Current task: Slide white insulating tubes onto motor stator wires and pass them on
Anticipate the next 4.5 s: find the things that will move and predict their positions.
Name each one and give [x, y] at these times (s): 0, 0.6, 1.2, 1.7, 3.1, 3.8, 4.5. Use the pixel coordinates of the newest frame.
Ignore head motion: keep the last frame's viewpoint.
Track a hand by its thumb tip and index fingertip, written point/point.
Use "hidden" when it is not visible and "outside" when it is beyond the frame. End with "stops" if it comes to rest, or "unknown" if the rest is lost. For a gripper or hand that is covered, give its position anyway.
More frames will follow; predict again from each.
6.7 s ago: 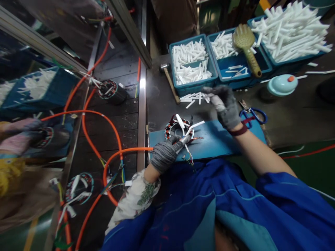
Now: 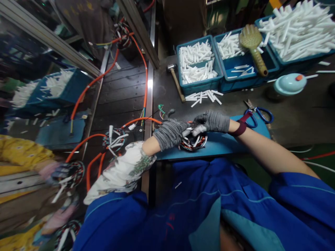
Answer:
motor stator with orange cable: [193, 138] [193, 137] [193, 137] [193, 138] [191, 124] stops
left hand: [188, 130]/[187, 128] [185, 132]/[186, 137] [192, 133]/[184, 136] [204, 134]/[197, 129] [179, 126]/[178, 120] [183, 136]/[186, 128] [193, 141]/[192, 130]
right hand: [190, 133]/[192, 127] [192, 133]/[190, 133] [194, 133]/[194, 128] [202, 131]/[203, 126] [203, 126]/[199, 123] [202, 127]/[198, 125] [205, 125]/[201, 120]

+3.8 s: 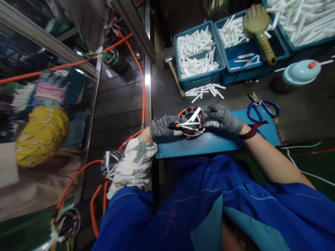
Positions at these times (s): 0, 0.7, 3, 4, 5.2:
motor stator with orange cable: [192, 122] [193, 123] [190, 128] stops
white insulating tube: hidden hidden hidden [228, 117] [210, 129]
left hand: [183, 134]/[187, 126] [194, 139]/[193, 127] [210, 141]/[208, 140] [190, 139]/[196, 132] [191, 139]/[196, 131]
right hand: [204, 124]/[200, 122] [207, 122]/[202, 117] [327, 11]/[327, 34] [236, 115]/[229, 114] [204, 130]/[208, 136]

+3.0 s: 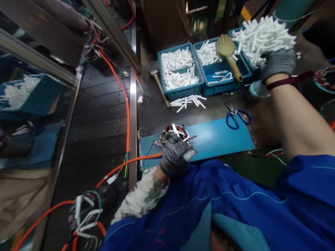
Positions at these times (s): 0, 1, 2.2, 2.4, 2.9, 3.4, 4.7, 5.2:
blue-handled scissors: [236, 116] [236, 116] [236, 116] [236, 116] [235, 113] [237, 117] [215, 133] [211, 137]
white insulating tube: hidden [208, 127] [194, 139] [192, 140] [210, 116] stops
left hand: [195, 150]/[193, 149] [176, 150]/[181, 142] [177, 149]/[181, 141] [178, 149]/[182, 142] [177, 150]/[182, 142] [177, 149]/[181, 142] [175, 150]/[182, 144] [176, 150]/[181, 145]
right hand: [272, 46]/[275, 62] [214, 125]/[209, 125] [188, 140]/[193, 145] [189, 143]/[189, 142] [226, 118]/[227, 109] [238, 120]/[238, 111] [204, 138]/[203, 127] [207, 147]/[198, 142]

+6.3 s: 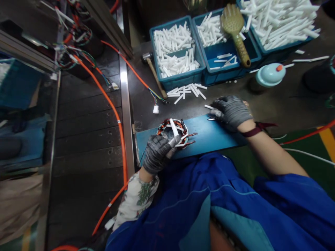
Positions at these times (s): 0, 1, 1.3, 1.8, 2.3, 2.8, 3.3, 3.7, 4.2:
white insulating tube: hidden [192, 137] [188, 137] [187, 136] [189, 131] [184, 125] [185, 124] stops
white insulating tube: hidden hidden hidden hidden hidden [205, 117] [202, 129] [191, 145] [195, 139]
left hand: [175, 146]/[180, 137] [174, 146]/[180, 137] [175, 146]/[180, 137] [176, 145]/[182, 137] [179, 147]/[181, 135] [181, 146]/[177, 136] [180, 144]/[181, 139] [181, 146]/[183, 142] [180, 149]/[178, 136]

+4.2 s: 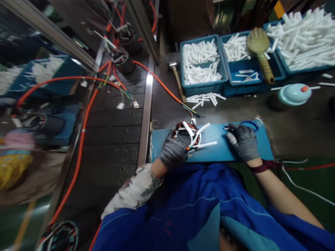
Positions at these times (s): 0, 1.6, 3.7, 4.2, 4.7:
motor stator with orange cable: [187, 137] [84, 146] stops
left hand: [192, 152]/[192, 139] [184, 114]/[187, 112] unknown

